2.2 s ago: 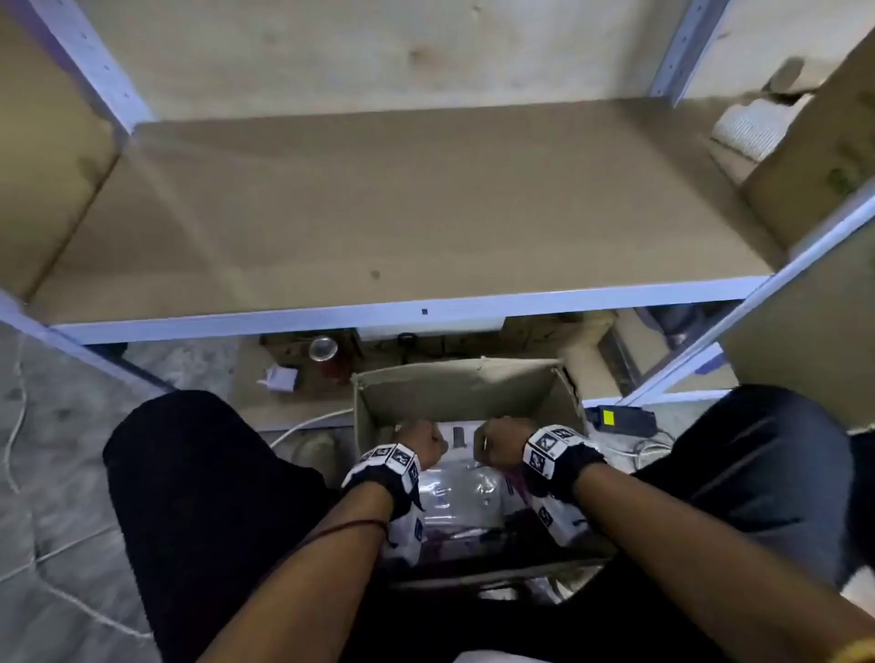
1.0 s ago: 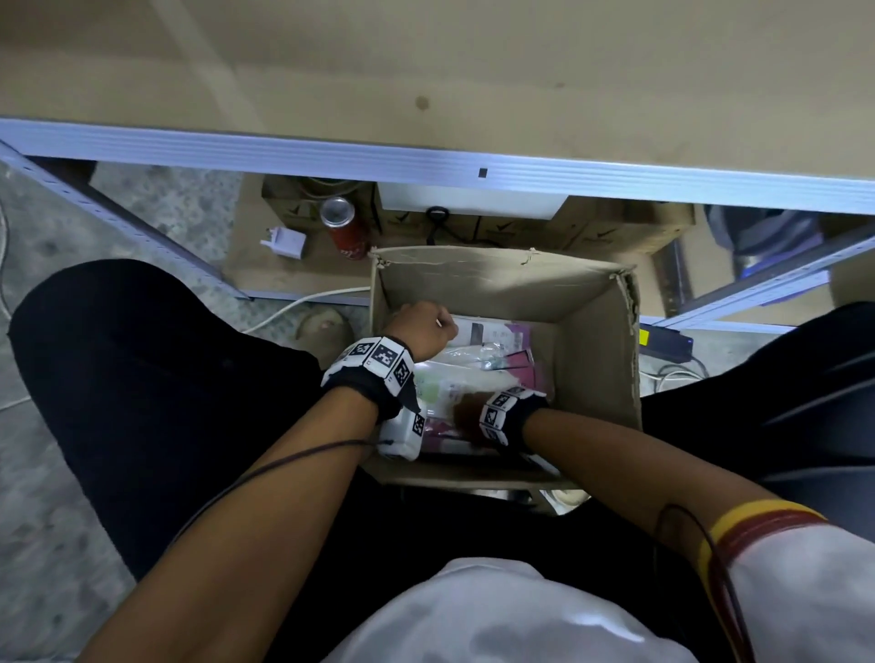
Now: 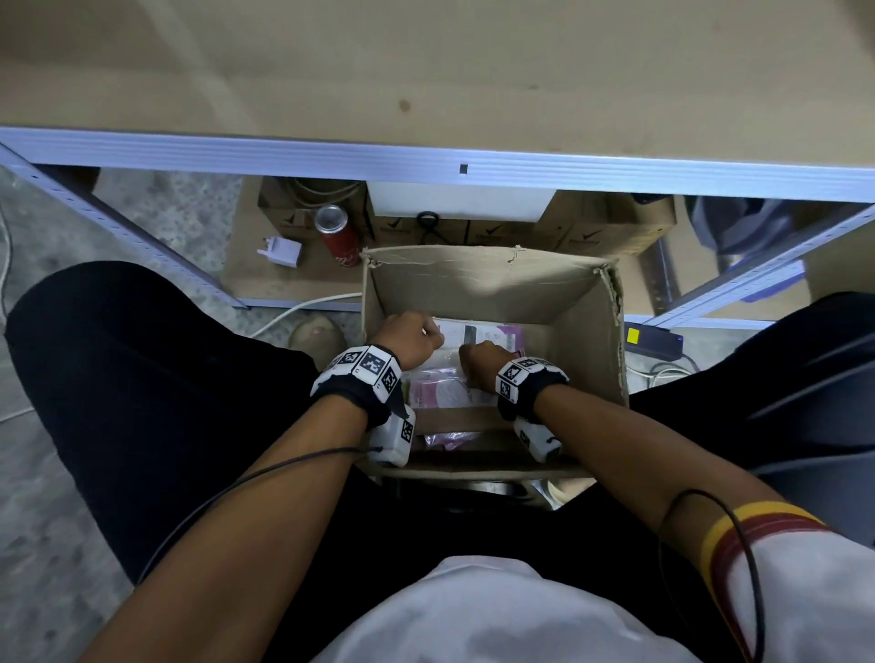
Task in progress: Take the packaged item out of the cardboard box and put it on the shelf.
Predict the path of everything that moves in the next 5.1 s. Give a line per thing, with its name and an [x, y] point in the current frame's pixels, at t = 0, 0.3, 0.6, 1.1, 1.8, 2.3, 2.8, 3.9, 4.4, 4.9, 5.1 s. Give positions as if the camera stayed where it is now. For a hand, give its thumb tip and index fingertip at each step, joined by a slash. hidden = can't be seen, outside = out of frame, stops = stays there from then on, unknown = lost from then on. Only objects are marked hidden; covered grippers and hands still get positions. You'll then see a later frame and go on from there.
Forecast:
tan packet with pink ENE label: [448, 401] [478, 366] [486, 312] [495, 292] [489, 294] [483, 297] [476, 294] [702, 92] [603, 91] [471, 44] [447, 34]
pink, white and teal packet bunch: hidden [480, 413] [480, 413] [490, 413] [476, 411] [458, 406] [469, 404] [471, 197] outside [351, 23] [349, 18]
left hand: [438, 339]/[441, 348] [439, 343]/[435, 357] [460, 367]/[448, 374] [465, 380]/[475, 366] [444, 388]/[445, 377] [422, 385]/[422, 371] [445, 373]/[460, 376] [391, 99]/[396, 79] [300, 13]/outside [297, 51]/[296, 43] [324, 26]/[306, 34]
right hand: [475, 378]/[473, 366] [500, 346]/[502, 344] [509, 294]/[501, 297] [520, 274]/[513, 275] [517, 275]/[512, 280] [515, 278]/[507, 282] [514, 276]/[509, 277] [721, 43]/[715, 27] [636, 28]/[639, 51] [491, 55]/[508, 62] [458, 58]/[475, 43]

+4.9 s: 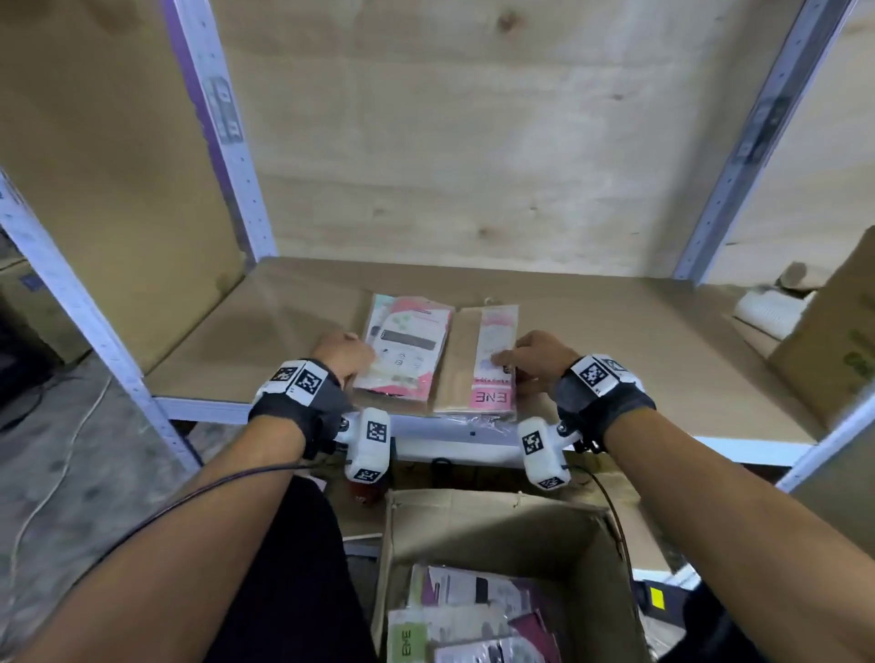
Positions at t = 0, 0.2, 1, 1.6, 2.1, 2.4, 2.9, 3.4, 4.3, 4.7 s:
tan packet with pink ENE label: [477, 360] [463, 355] [360, 303] [349, 300] stops
pink, white and teal packet bunch: [405, 346] [403, 343] [308, 291] [293, 288] [290, 307] stops
pink and white packet with tan contents: hidden hidden hidden hidden hidden outside outside outside [445, 635] [448, 641]
left hand: [368, 357]/[369, 355] [387, 345]/[375, 349] [284, 293]/[284, 293] [283, 276]/[270, 275] [380, 306]/[383, 302] [462, 454]/[468, 461] [475, 592]/[477, 602] [451, 596]/[453, 608] [441, 565]/[447, 575] [438, 568]/[444, 579]
right hand: [489, 364]/[501, 366] [469, 364]/[479, 357] [366, 307]/[387, 302] [367, 299]/[375, 295] [479, 380]/[481, 383] [543, 501]/[549, 510] [527, 589]/[525, 597] [514, 649]/[503, 614] [471, 610]/[467, 591] [472, 623]/[474, 585]

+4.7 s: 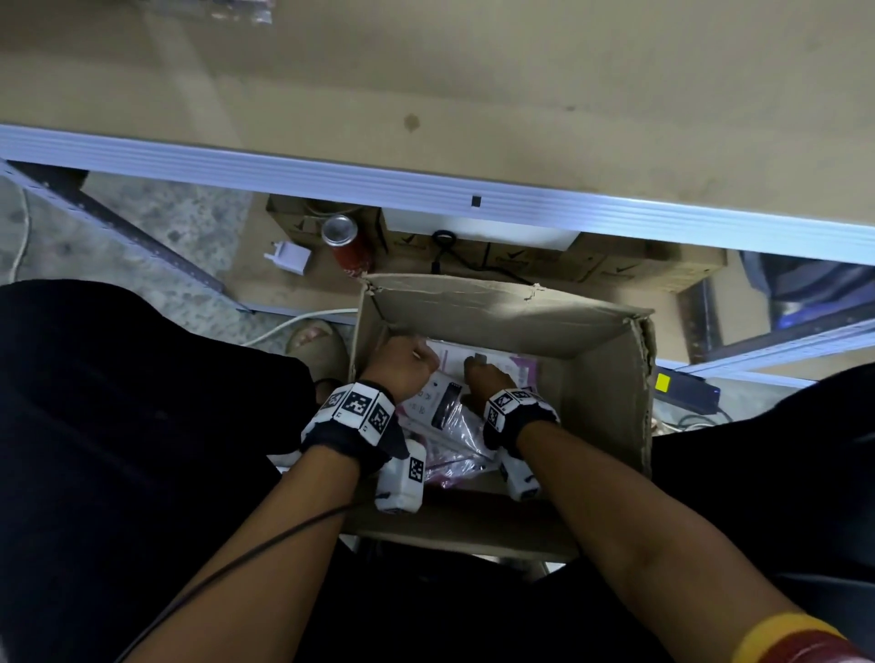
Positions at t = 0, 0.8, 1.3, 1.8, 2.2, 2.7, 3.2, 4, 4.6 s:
pink and white packet with tan contents: [440, 407] [450, 428] [455, 424] [503, 362] [514, 355] [513, 346] [517, 348] [511, 365] [525, 360]
pink, white and purple packet bunch: hidden hidden hidden [499, 425] [501, 420] [500, 401] [491, 402] [483, 410] [480, 436]
left hand: [427, 357]/[434, 366] [438, 372]/[445, 381] [446, 367]/[447, 377] [462, 422]/[455, 406] [453, 406]/[452, 394] [464, 381]/[459, 369] [456, 391]/[452, 374] [451, 399]/[450, 377] [445, 396]/[458, 388]
right hand: [465, 395]/[472, 362] [473, 414]/[472, 391] [473, 411]/[480, 389] [537, 358]/[531, 350] [551, 354]/[542, 349] [559, 355]/[548, 340] [558, 359]/[547, 346] [558, 367]/[545, 351] [581, 342]/[565, 313]

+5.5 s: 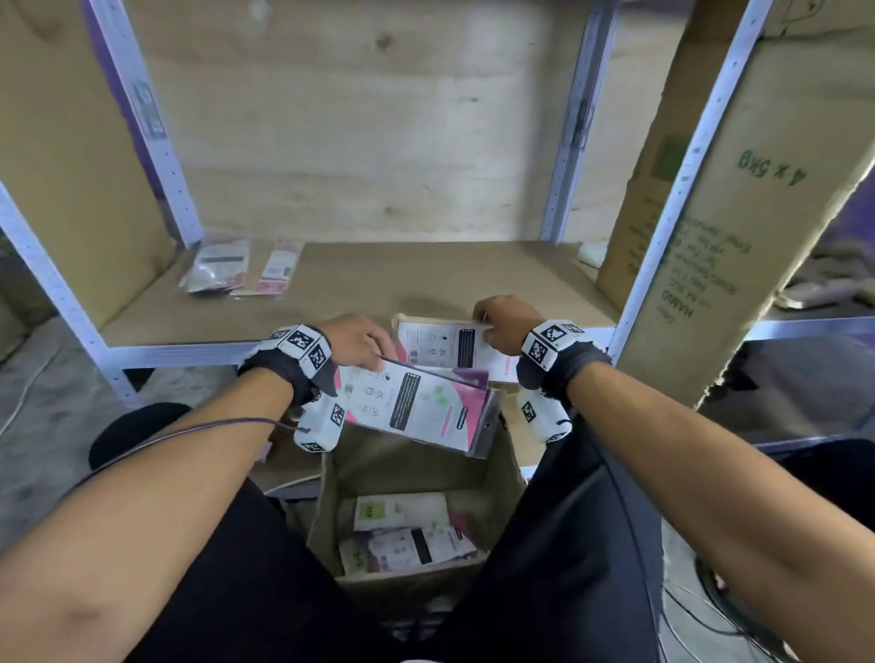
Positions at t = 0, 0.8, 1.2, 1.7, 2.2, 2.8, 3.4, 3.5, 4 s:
pink and white packet with tan contents: [458, 347] [447, 250] [373, 234] [284, 243] [266, 258] stops
pink, white and purple packet bunch: [414, 405] [352, 250] [298, 234] [216, 247] [220, 257] stops
left hand: [378, 367]/[390, 366] [316, 258]/[317, 251] [271, 239]/[277, 236] [182, 257]/[192, 251] [189, 270]/[202, 265] [236, 241]/[237, 241] [382, 385]/[379, 401] [395, 410]/[392, 422] [401, 480]/[396, 495]
right hand: [493, 332]/[477, 324] [469, 252]/[469, 255] [398, 250]/[384, 241] [304, 250]/[299, 250] [281, 265]/[293, 257] [320, 261]/[316, 264] [442, 382]/[445, 389] [448, 406]/[450, 412] [429, 478]/[431, 487]

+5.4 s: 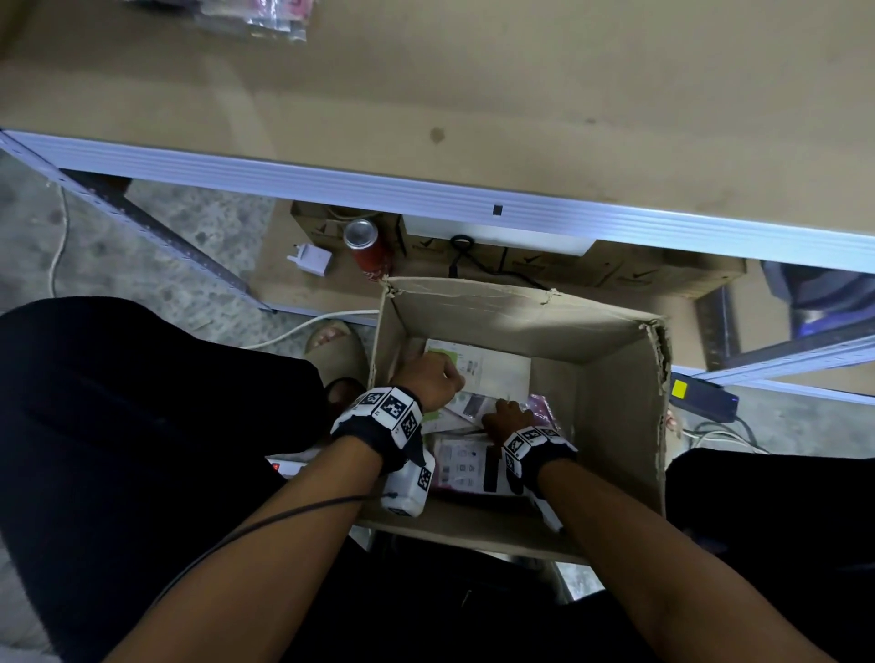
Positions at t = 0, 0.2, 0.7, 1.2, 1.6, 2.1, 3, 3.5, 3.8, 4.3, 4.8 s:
pink and white packet with black stripe: [473, 468] [473, 468] [485, 480] [502, 467] [499, 466] [499, 467] [492, 476] [497, 468] [486, 444] [529, 430] [661, 393]
white packet with green label: [480, 372] [480, 372] [480, 372] [490, 371] [480, 380] [491, 406] [479, 435] [482, 425] [489, 402] [522, 351] [603, 220]
left hand: [461, 375]/[456, 382] [464, 375]/[458, 380] [483, 380]/[475, 386] [486, 367]/[477, 353] [483, 401]/[482, 385] [473, 387]/[473, 372] [461, 403]/[473, 398] [463, 411]/[466, 400] [479, 391]/[483, 379] [500, 345]/[514, 335] [597, 192]/[597, 142]
right hand: [495, 439]/[490, 421] [495, 437]/[489, 424] [511, 461]/[504, 430] [530, 446]/[525, 438] [529, 459]/[522, 450] [530, 462]/[524, 457] [532, 468]/[529, 465] [527, 455]/[521, 448] [531, 434]/[529, 413] [582, 396]/[576, 375] [776, 293]/[765, 266]

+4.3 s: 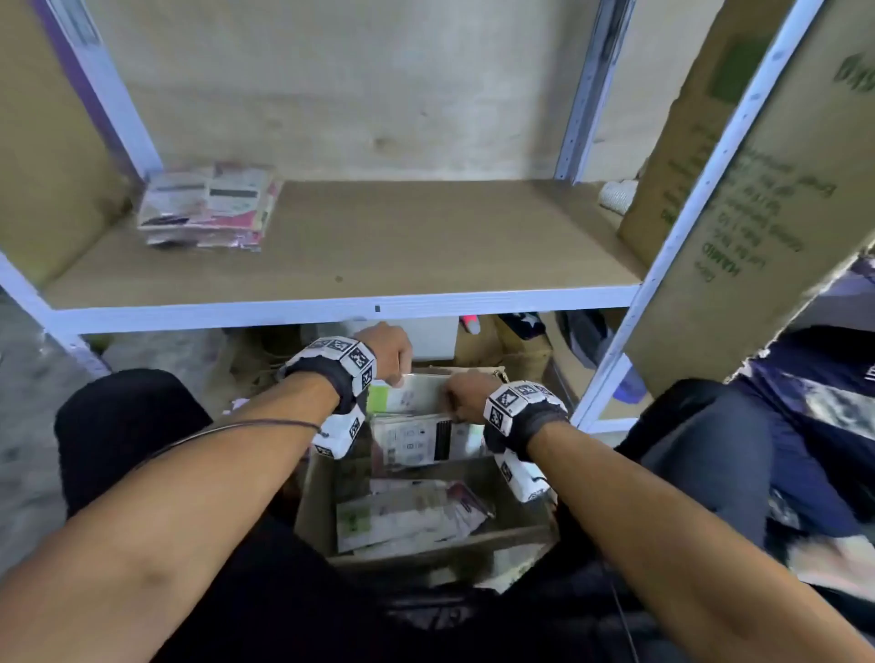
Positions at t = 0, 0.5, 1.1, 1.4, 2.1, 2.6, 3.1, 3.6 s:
pink and white packet with black stripe: [429, 440] [455, 340] [437, 221] [401, 201] [294, 177] [238, 187] [227, 192] [229, 221]
white packet with green label: [414, 395] [410, 281] [324, 195] [287, 198] [174, 184] [176, 197] [175, 198] [172, 182]
left hand: [397, 386]/[404, 378] [398, 264]/[395, 252] [300, 175]/[294, 172] [256, 188]/[263, 185] [143, 182]/[140, 191] [143, 195]/[138, 200] [153, 192]/[146, 211] [164, 168]/[155, 182]
right hand: [457, 411]/[452, 403] [482, 296]/[477, 289] [469, 201]/[466, 194] [426, 189]/[433, 186] [321, 174]/[313, 174] [264, 191]/[262, 194] [255, 202]/[263, 200] [273, 190]/[283, 203]

